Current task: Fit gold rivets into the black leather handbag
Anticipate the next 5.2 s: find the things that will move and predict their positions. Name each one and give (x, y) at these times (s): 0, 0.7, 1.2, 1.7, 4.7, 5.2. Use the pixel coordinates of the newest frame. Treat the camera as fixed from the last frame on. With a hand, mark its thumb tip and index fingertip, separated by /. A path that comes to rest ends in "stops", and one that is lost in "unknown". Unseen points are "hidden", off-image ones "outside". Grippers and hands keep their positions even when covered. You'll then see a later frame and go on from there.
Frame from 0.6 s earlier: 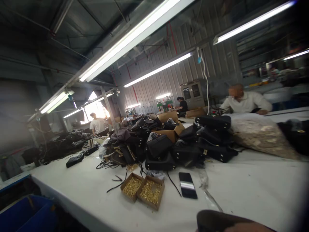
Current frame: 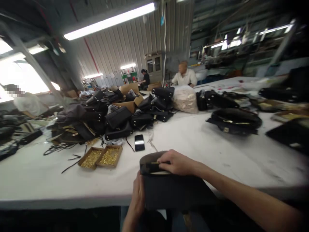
black leather handbag: (171, 187) (175, 195) (174, 192) (174, 191) (171, 171) (172, 197)
left hand: (142, 177)/(144, 170) (141, 177)/(140, 167) (141, 176)/(140, 165) unknown
right hand: (162, 168)/(164, 172) (159, 168)/(159, 171) (159, 166)/(156, 169) (159, 167)/(156, 170) (145, 173)/(148, 178) (150, 175)/(147, 177)

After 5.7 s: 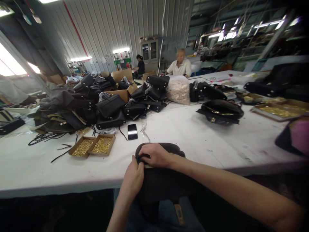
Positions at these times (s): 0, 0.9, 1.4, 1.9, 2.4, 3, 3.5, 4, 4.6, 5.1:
black leather handbag: (164, 180) (162, 181) (158, 182) (157, 171) (144, 161) (152, 175) (160, 190) (165, 194) (163, 194) (163, 198)
right hand: (143, 158)/(140, 157) (142, 157)/(144, 156) (140, 154)/(139, 153) (102, 151)/(104, 146) (102, 152)/(104, 148) (100, 142)/(98, 143) (136, 143)/(136, 147) (152, 156)/(150, 157) (146, 159)/(145, 162) (142, 164)/(143, 167)

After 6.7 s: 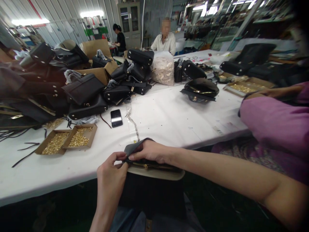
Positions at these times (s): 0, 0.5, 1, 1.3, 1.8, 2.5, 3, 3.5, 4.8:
black leather handbag: (152, 187) (131, 151) (134, 158) (152, 186) (154, 187) (147, 188) (144, 186) (143, 182) (143, 177)
right hand: (130, 161)/(126, 156) (125, 163)/(117, 157) (127, 166)/(125, 162) (131, 168)/(130, 165) (134, 165)/(133, 165) (134, 164)/(134, 163) (136, 165)/(137, 164) (137, 167)/(138, 158) (141, 168)/(142, 159)

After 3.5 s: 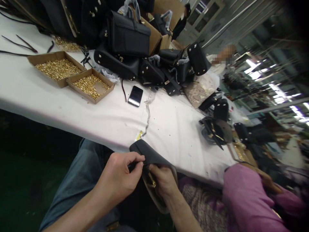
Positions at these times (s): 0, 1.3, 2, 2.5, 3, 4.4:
left hand: (141, 162)/(148, 159) (141, 163)/(147, 163) (144, 163)/(149, 166) (142, 162)/(148, 162) (142, 162)/(148, 162) (140, 161)/(147, 149)
right hand: (147, 164)/(145, 152) (148, 165)/(148, 156) (149, 162)/(149, 152) (147, 159)/(149, 150) (148, 162)/(148, 154) (146, 155)/(149, 148)

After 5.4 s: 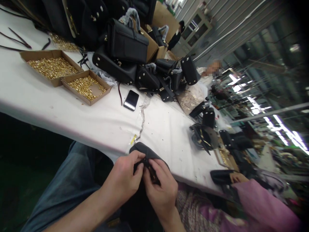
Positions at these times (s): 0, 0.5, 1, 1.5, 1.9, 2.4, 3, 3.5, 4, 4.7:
black leather handbag: (142, 197) (144, 203) (148, 201) (150, 196) (151, 192) (151, 192) (153, 192) (155, 193) (157, 189) (162, 181)
left hand: (142, 164)/(147, 157) (143, 170)/(149, 159) (142, 160)/(149, 154) (146, 152)/(152, 151) (145, 148)/(150, 147) (146, 148)/(151, 144) (146, 149)/(152, 143) (150, 150)/(153, 150) (152, 145)/(153, 147) (156, 141)/(156, 143)
right hand: (148, 168)/(148, 160) (153, 169)/(150, 162) (152, 163)/(149, 156) (153, 157)/(153, 152) (153, 157)/(150, 148) (152, 154)/(149, 147) (156, 154)/(154, 148) (158, 152)/(157, 145) (159, 151)/(157, 142) (159, 144)/(158, 136)

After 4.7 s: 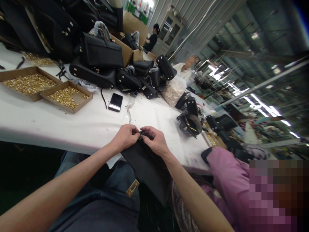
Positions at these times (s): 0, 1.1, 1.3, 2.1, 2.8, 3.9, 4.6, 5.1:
black leather handbag: (149, 168) (148, 168) (148, 169) (156, 157) (156, 154) (155, 153) stops
left hand: (139, 134)/(140, 136) (141, 136)/(140, 137) (140, 136)/(141, 136) (141, 135)/(139, 139) (143, 136)/(139, 140) (141, 135)/(140, 140) (139, 137)/(138, 142) (140, 137)/(139, 142)
right hand: (142, 136)/(141, 130) (143, 137)/(142, 131) (143, 138)/(142, 132) (146, 135)/(141, 127) (148, 137)/(144, 130) (150, 133)/(146, 137) (145, 135)/(142, 137) (145, 137)/(142, 136)

